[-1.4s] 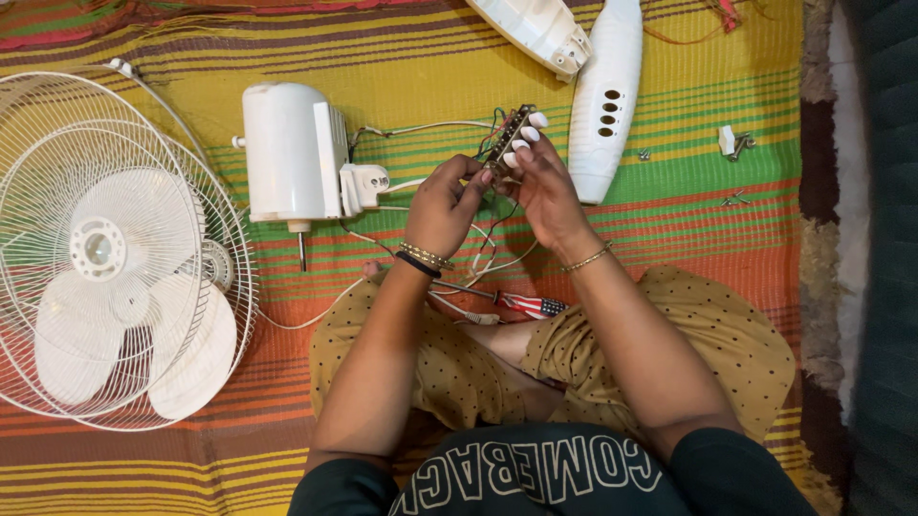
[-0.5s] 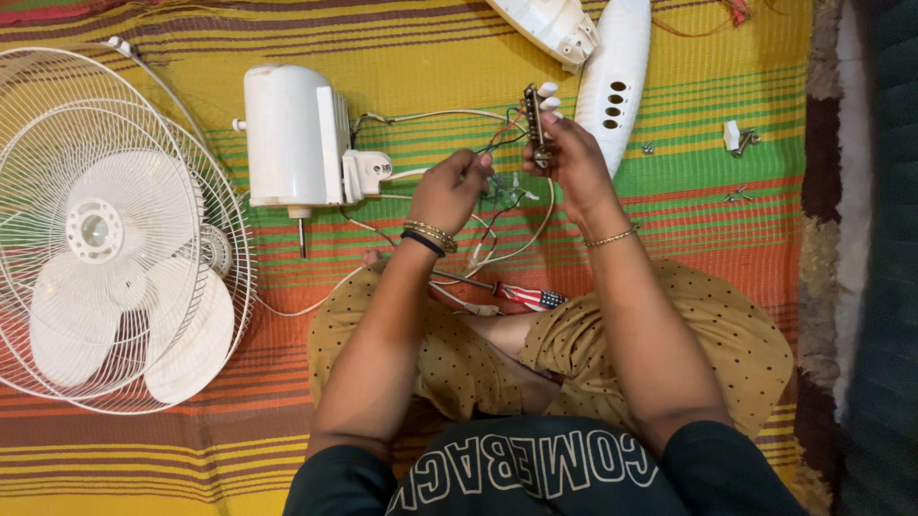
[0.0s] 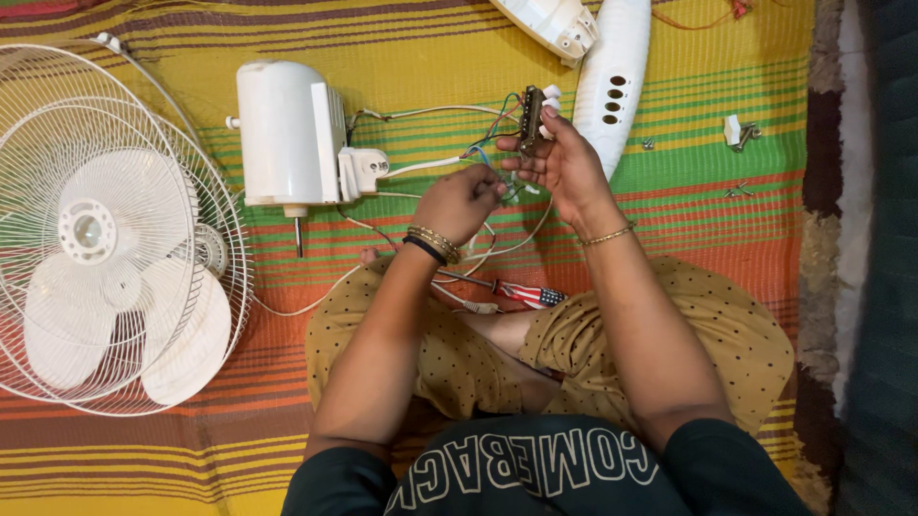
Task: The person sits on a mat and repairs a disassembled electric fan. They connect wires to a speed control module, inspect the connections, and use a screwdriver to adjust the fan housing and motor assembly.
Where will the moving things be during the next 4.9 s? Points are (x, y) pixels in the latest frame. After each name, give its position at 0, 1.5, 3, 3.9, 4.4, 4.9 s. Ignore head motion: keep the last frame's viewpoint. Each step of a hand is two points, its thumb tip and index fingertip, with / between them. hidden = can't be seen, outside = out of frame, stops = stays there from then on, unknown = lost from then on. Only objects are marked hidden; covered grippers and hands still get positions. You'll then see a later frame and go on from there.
speed switch module with white buttons: (534, 120) (515, 122) (512, 125) (508, 120) (503, 122) (500, 123)
left hand: (501, 188)/(494, 188) (490, 158)/(497, 151) (490, 161)/(493, 143) (488, 159)/(486, 154) stops
right hand: (553, 113)/(524, 120) (534, 142)/(516, 127) (535, 139)/(513, 130) (526, 145)/(510, 121) (520, 147)/(505, 118) (517, 153)/(507, 126)

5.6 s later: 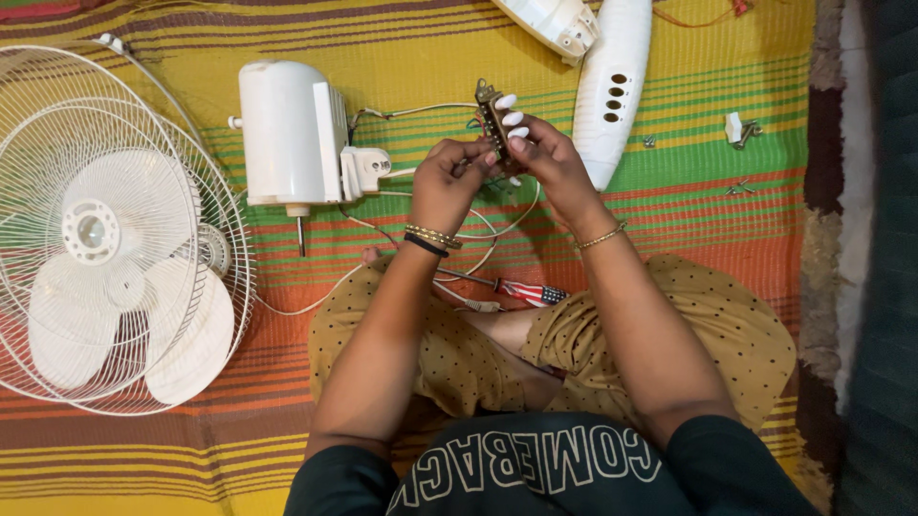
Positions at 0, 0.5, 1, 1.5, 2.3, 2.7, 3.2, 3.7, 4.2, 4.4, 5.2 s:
speed switch module with white buttons: (495, 125) (538, 118) (526, 117) (527, 117) (524, 177) (535, 90) stops
flag-pattern screwdriver: (512, 288) (512, 288) (512, 288) (512, 288) (512, 288) (512, 288) (512, 288) (512, 288) (512, 288) (512, 288) (520, 211)
white power cord with plug: (489, 248) (489, 248) (489, 248) (547, 265) (534, 355) outside outside outside outside outside (503, 211)
left hand: (491, 159)/(490, 148) (454, 144)/(450, 126) (472, 190)/(442, 161) (539, 261)/(539, 228) (496, 234)/(497, 220) (552, 326)/(546, 307) (560, 284)/(555, 279) outside (666, 488)/(674, 486) (586, 385)/(602, 370) (498, 223)/(497, 202)
right hand: (514, 140)/(501, 124) (547, 128)/(551, 110) (526, 142)/(554, 96) (539, 134)/(549, 100) (543, 198)/(538, 182) (584, 224)/(575, 209) outside unknown

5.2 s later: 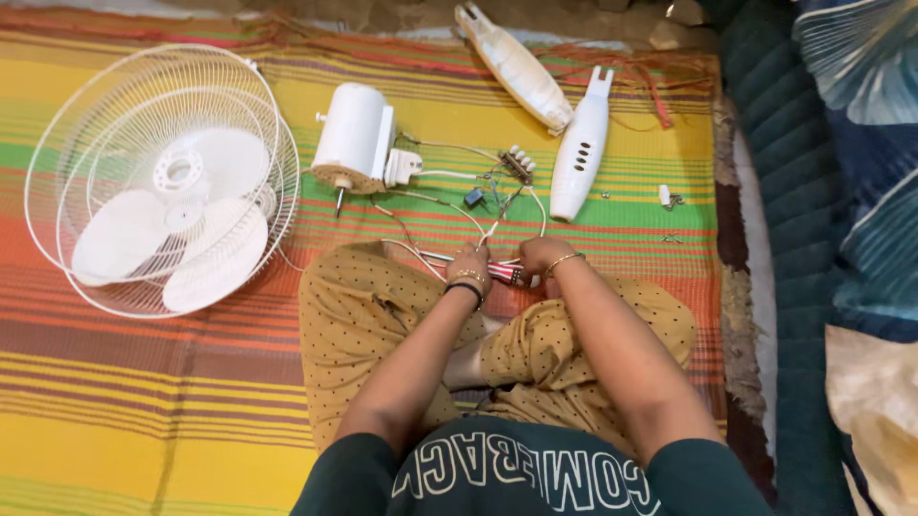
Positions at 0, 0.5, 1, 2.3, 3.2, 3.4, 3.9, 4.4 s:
flag-pattern screwdriver: (498, 271) (497, 239) (555, 144) (595, 115) (607, 114) (605, 119) (581, 121) (552, 169)
white housing half with vent slots: (516, 69) (516, 69) (516, 69) (516, 69) (516, 69) (524, 58) (503, 20) (411, 217)
white fan motor: (354, 138) (354, 138) (354, 138) (338, 111) (356, 103) stops
white power cord with plug: (488, 234) (487, 216) (462, 239) stops
left hand: (480, 269)/(482, 255) (494, 253)/(487, 232) (426, 200)/(434, 198) (357, 145)/(345, 150) (520, 131)/(532, 111) (513, 126)/(515, 125) (426, 32)/(429, 16) (289, 166)/(317, 132)
right hand: (527, 284)/(524, 273) (526, 246)/(527, 229) (604, 121)/(605, 122) (625, 141)/(612, 136) (587, 148)/(587, 119) (594, 137)/(585, 130) (577, 142)/(565, 143) (549, 174)/(533, 185)

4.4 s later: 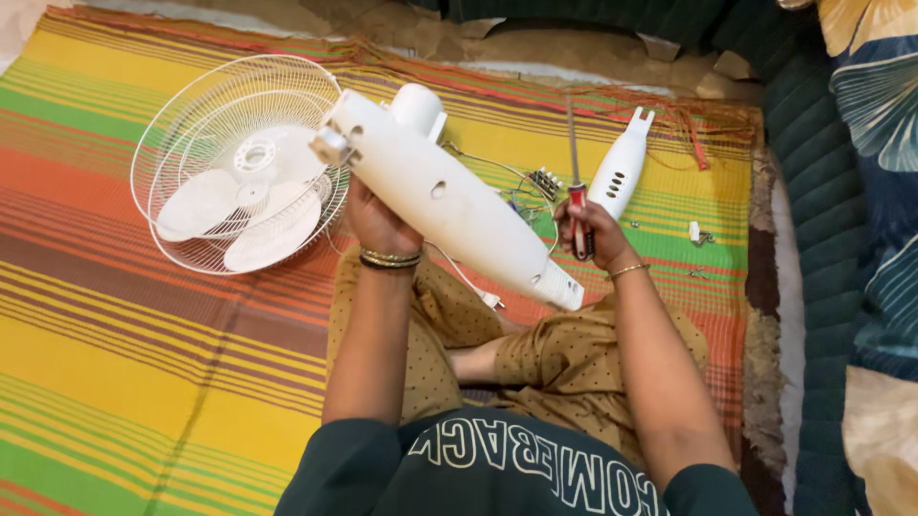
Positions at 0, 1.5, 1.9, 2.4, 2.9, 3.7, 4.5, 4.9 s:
flag-pattern screwdriver: (578, 202) (776, 354) (694, 376) (612, 182) (565, 218) (510, 237) stops
white housing half with vent slots: (452, 201) (607, 300) (652, 341) (547, 198) (586, 198) (473, 109) (507, 136) (506, 136)
left hand: (355, 161)/(383, 137) (603, 379)/(593, 348) (548, 323)/(526, 316) (526, 327)/(526, 305) (534, 246)/(533, 231) (424, 151)/(447, 159) (437, 166)/(450, 180) (437, 166)/(450, 179)
right hand: (574, 206)/(560, 216) (702, 341)/(728, 328) (738, 326)/(707, 324) (568, 195)/(588, 184) (548, 233)/(571, 220) (514, 247)/(503, 227) (522, 236)/(510, 235) (521, 233)/(506, 231)

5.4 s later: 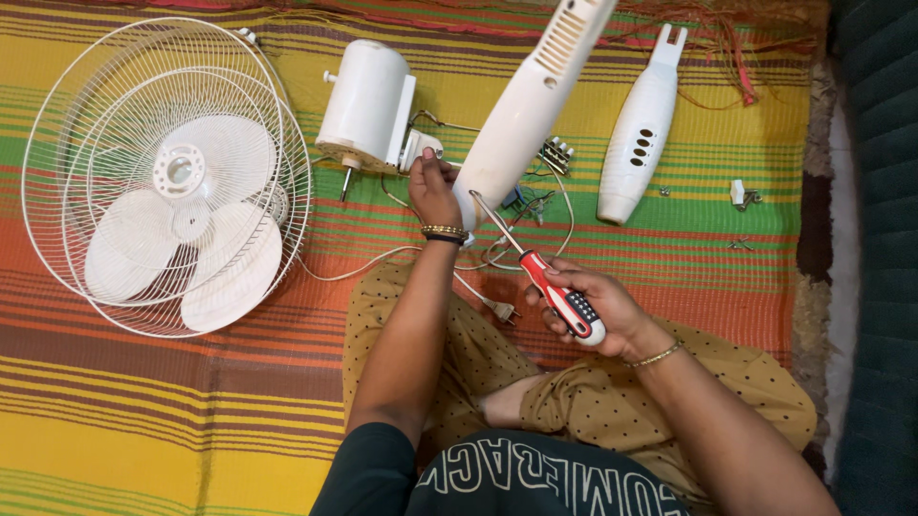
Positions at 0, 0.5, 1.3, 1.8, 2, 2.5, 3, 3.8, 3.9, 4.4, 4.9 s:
flag-pattern screwdriver: (538, 271) (536, 277) (564, 251) (576, 225) (595, 220) (600, 226) (590, 222) (571, 228) (569, 229) (579, 221) (592, 203)
white housing half with vent slots: (522, 118) (524, 119) (514, 150) (503, 153) (507, 160) (493, 167) (486, 162) (483, 146) (484, 148) (490, 155) (498, 134)
left hand: (426, 152)/(443, 168) (445, 145)/(445, 174) (455, 151)/(454, 155) (443, 156)/(449, 151) (450, 168)/(459, 153) (448, 181)/(457, 148) (456, 183)/(464, 151) (445, 168)/(452, 146) (445, 168)/(453, 146) (450, 165)/(460, 148) (438, 146)/(468, 143)
right hand: (552, 272)/(536, 269) (534, 295)/(529, 248) (597, 251)/(585, 226) (632, 225)/(609, 209) (663, 217)/(638, 208) (680, 223)/(648, 220) (665, 219)/(638, 218) (588, 263)/(594, 233) (586, 263)/(587, 236) (603, 248)/(603, 232) (621, 222)/(619, 211)

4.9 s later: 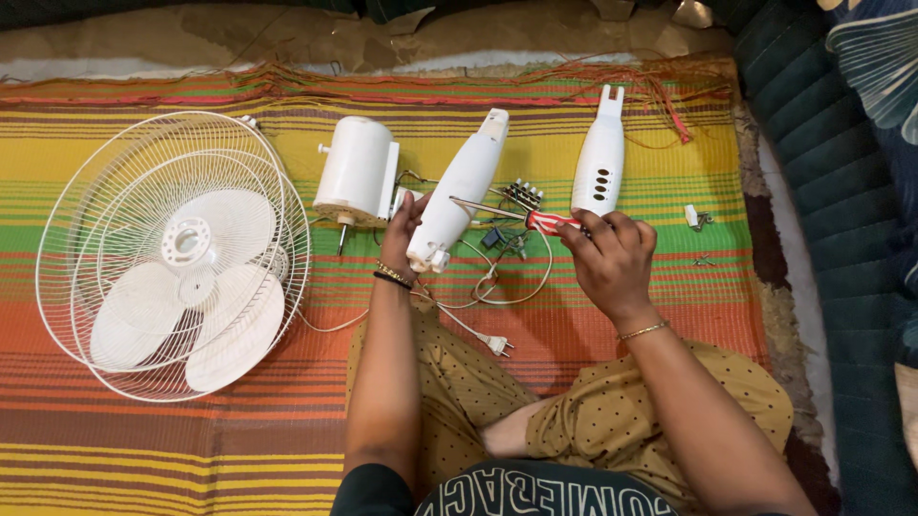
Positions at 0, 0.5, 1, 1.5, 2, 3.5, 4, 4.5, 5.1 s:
flag-pattern screwdriver: (542, 222) (529, 233) (535, 234) (520, 253) (522, 251) (511, 249) (529, 242) (515, 253) (511, 252)
white housing half with vent slots: (462, 186) (484, 194) (474, 170) (489, 195) (460, 157) (448, 158) (442, 130) (419, 136) (438, 141)
left hand: (411, 201)/(438, 197) (463, 217)/(447, 221) (439, 209)/(441, 214) (448, 214)/(447, 223) (423, 205)/(423, 208) (412, 203)/(412, 206) (404, 194)/(407, 201) (380, 193)/(403, 193) (383, 197)/(407, 205)
right hand: (569, 236)/(564, 225) (554, 246)/(544, 234) (601, 214)/(588, 211) (534, 285)/(542, 265) (569, 232)/(543, 251) (521, 269)/(535, 248) (543, 265)/(555, 242) (527, 276)/(543, 250) (526, 277)/(537, 249)

